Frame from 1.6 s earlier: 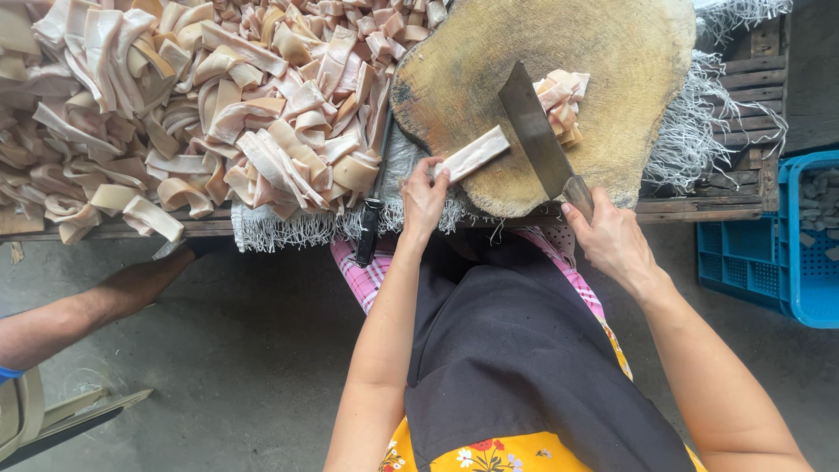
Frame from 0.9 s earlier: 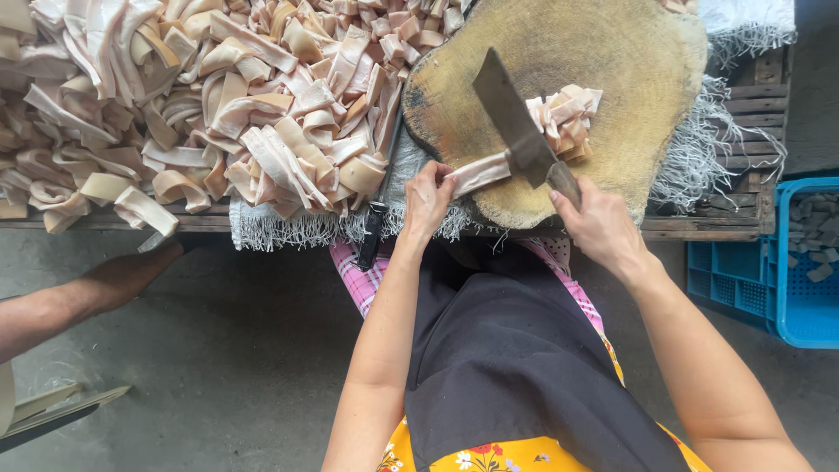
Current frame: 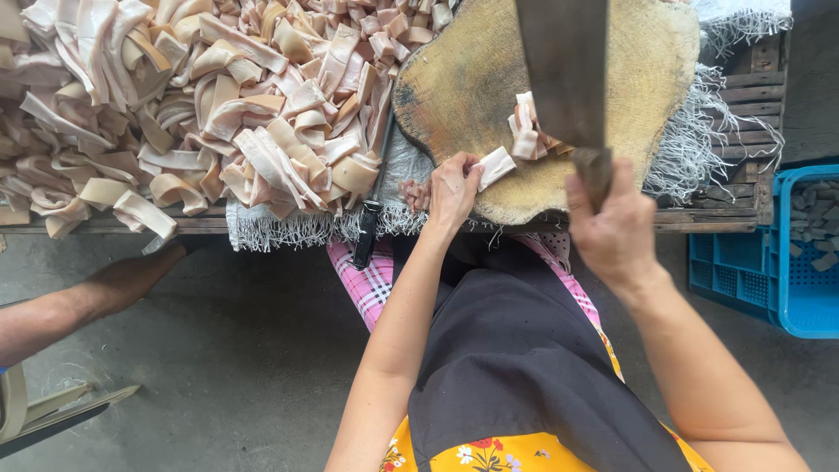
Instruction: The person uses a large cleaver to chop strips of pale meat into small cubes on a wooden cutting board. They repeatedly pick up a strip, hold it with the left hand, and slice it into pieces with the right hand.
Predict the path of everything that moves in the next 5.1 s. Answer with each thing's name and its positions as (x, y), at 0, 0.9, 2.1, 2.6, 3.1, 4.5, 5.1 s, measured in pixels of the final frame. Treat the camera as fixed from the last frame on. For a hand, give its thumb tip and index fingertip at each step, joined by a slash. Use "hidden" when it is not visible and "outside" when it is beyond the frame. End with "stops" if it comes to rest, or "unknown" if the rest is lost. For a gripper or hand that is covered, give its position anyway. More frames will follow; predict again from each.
large steel cleaver: (569, 85) (497, 134) (559, 132) (557, 128) (551, 134) (522, 114) (520, 115)
wide pale meat strip: (355, 174) (355, 174) (343, 148) (506, 163) (482, 170) stops
pile of meat cubes: (527, 128) (527, 128) (575, 107) stops
left hand: (479, 166)/(475, 162) (482, 168)/(476, 157) (329, 143)/(335, 133) (441, 182)/(449, 157) (449, 175)/(442, 168) (451, 171)/(446, 165) (463, 165)/(455, 161)
right hand: (573, 181)/(591, 177) (537, 202)/(553, 208) (581, 205)/(608, 201) (577, 203)/(603, 202) (574, 208)/(592, 200) (556, 193)/(570, 197) (551, 193)/(569, 199)

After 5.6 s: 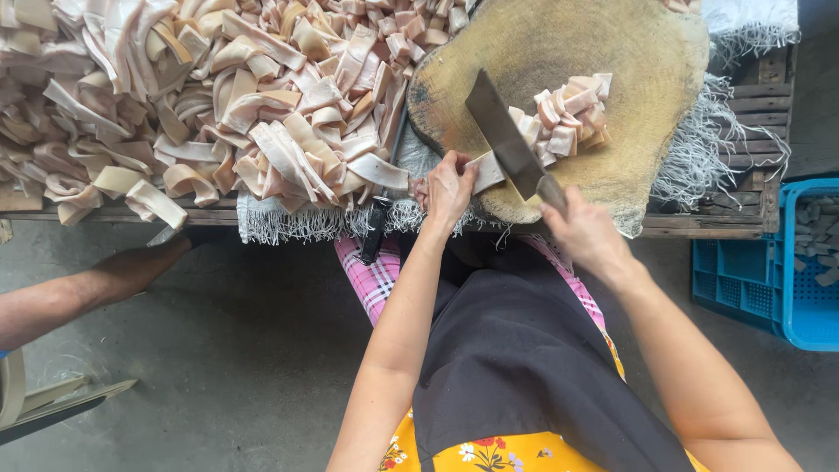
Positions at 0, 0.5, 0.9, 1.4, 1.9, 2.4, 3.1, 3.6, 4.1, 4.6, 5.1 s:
large steel cleaver: (507, 139) (487, 145) (536, 119) (505, 93) (534, 91) (549, 143) (561, 126) (566, 123) (560, 124) (509, 108) (526, 81)
long pale meat strip: (379, 172) (379, 172) (379, 172) (379, 172) (379, 172) (375, 176) (393, 125) (505, 161) (479, 165) (475, 173) (478, 173)
pile of meat cubes: (572, 115) (572, 115) (572, 115) (572, 115) (572, 115) (574, 110) (591, 101) stops
left hand: (473, 168)/(466, 163) (475, 167)/(468, 166) (460, 175)/(474, 149) (485, 182)/(474, 151) (433, 176)/(416, 146) (364, 184)/(356, 152) (396, 110)/(387, 116) (450, 151)/(444, 137) (430, 177)/(425, 173) (430, 194)/(428, 189) (444, 188)/(443, 183)
right hand: (543, 206)/(563, 206) (518, 215)/(541, 207) (566, 194)/(585, 192) (536, 200)/(556, 186) (560, 196)/(577, 186) (579, 210)/(600, 203) (581, 199)/(599, 202) (579, 199)/(599, 201) (577, 205)/(595, 202) (539, 195)/(561, 184) (547, 188)/(562, 181)

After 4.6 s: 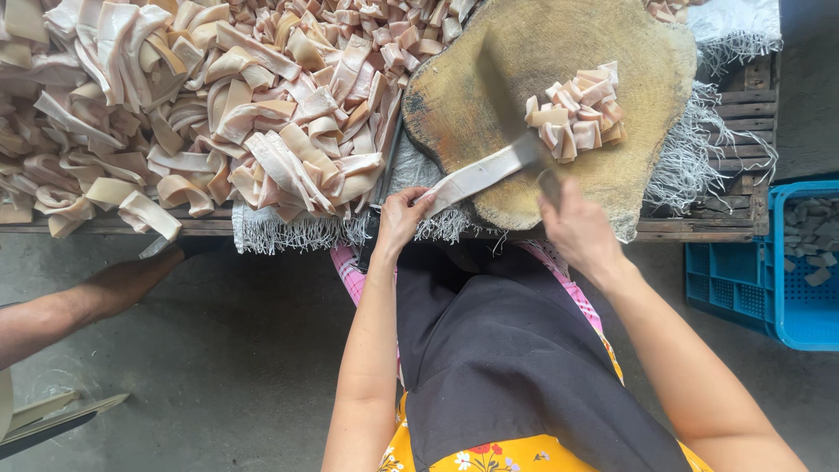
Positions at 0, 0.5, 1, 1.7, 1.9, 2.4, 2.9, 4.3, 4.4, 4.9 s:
large steel cleaver: (511, 111) (528, 85) (570, 75) (549, 99) (597, 78) (554, 87) (533, 129) (530, 103) (539, 98) (553, 145)
left hand: (432, 197)/(430, 192) (446, 190)/(445, 186) (445, 182)/(444, 177) (439, 178)/(441, 176) (456, 174)/(454, 166) (462, 181)/(459, 173) (467, 181)/(459, 175) (474, 171)/(470, 159) (441, 170)/(436, 153) (368, 171)/(361, 152)
right hand: (541, 197)/(562, 187) (550, 190)/(564, 184) (581, 167)/(604, 154) (573, 172)/(592, 172) (592, 165)/(611, 163) (580, 179)/(599, 177) (566, 198)/(586, 186) (560, 198)/(577, 198) (567, 202)/(582, 192) (581, 216)/(602, 214)

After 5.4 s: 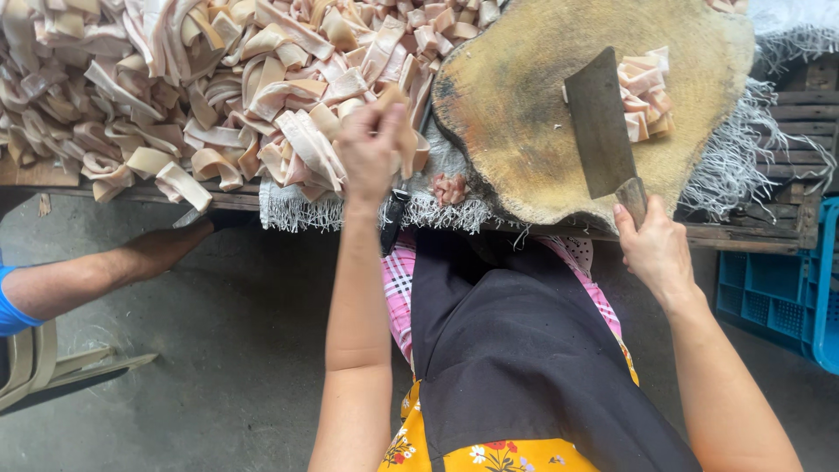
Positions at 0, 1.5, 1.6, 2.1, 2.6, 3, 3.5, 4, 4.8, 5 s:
large steel cleaver: (602, 128) (560, 120) (582, 82) (555, 112) (536, 143) (597, 81) (536, 116) (516, 177) (596, 135) (596, 134)
pale meat strip: (396, 121) (512, 170) (519, 167) (522, 167) (516, 170) (520, 168) (514, 173) hidden hidden hidden
left hand: (397, 105)/(398, 111) (485, 171)/(478, 166) (488, 170)/(482, 163) (499, 169)/(491, 163) (501, 165)/(495, 159) (497, 156)/(491, 145) (510, 171)/(505, 158) (433, 167)/(420, 166) (423, 140)/(422, 137) (432, 143)/(439, 129)
right hand: (616, 205)/(635, 215) (589, 198)/(607, 196) (608, 186)/(625, 184) (584, 199)/(604, 195) (571, 222)/(593, 216) (597, 199)/(621, 187) (564, 193)/(578, 198) (563, 246)/(579, 235) (613, 214)/(638, 209) (616, 211)/(643, 209)

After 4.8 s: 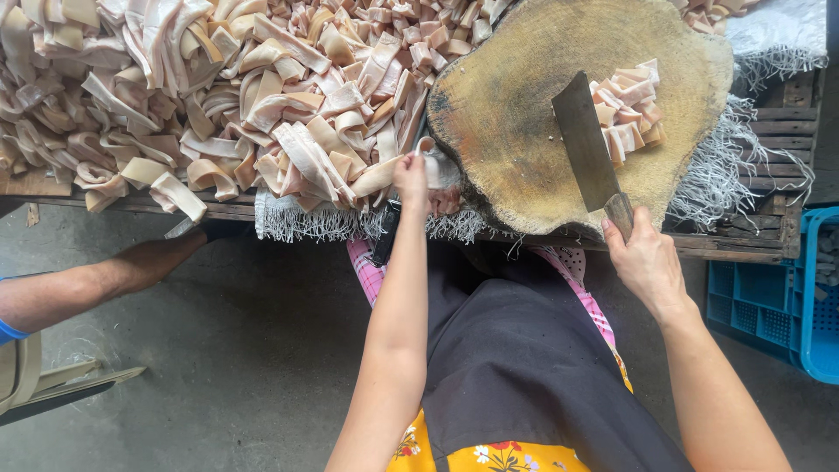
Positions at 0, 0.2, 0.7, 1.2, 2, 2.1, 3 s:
large steel cleaver: (587, 144) (587, 143) (574, 137) (536, 146) (543, 118) (562, 96) (499, 154)
pale meat strip: (427, 157) (439, 155) (513, 176) (504, 187) stops
left hand: (419, 149)/(418, 147) (429, 152)/(435, 139) (482, 179)/(478, 171) (475, 189)/(471, 184) (485, 186)/(484, 182) (490, 182)/(489, 176) (485, 175)/(484, 164)
right hand: (605, 220)/(629, 215) (608, 217)/(634, 215) (597, 211)/(614, 213) (565, 212)/(588, 207) (574, 205)/(593, 202) (579, 197)/(599, 192) (539, 224)/(561, 216)

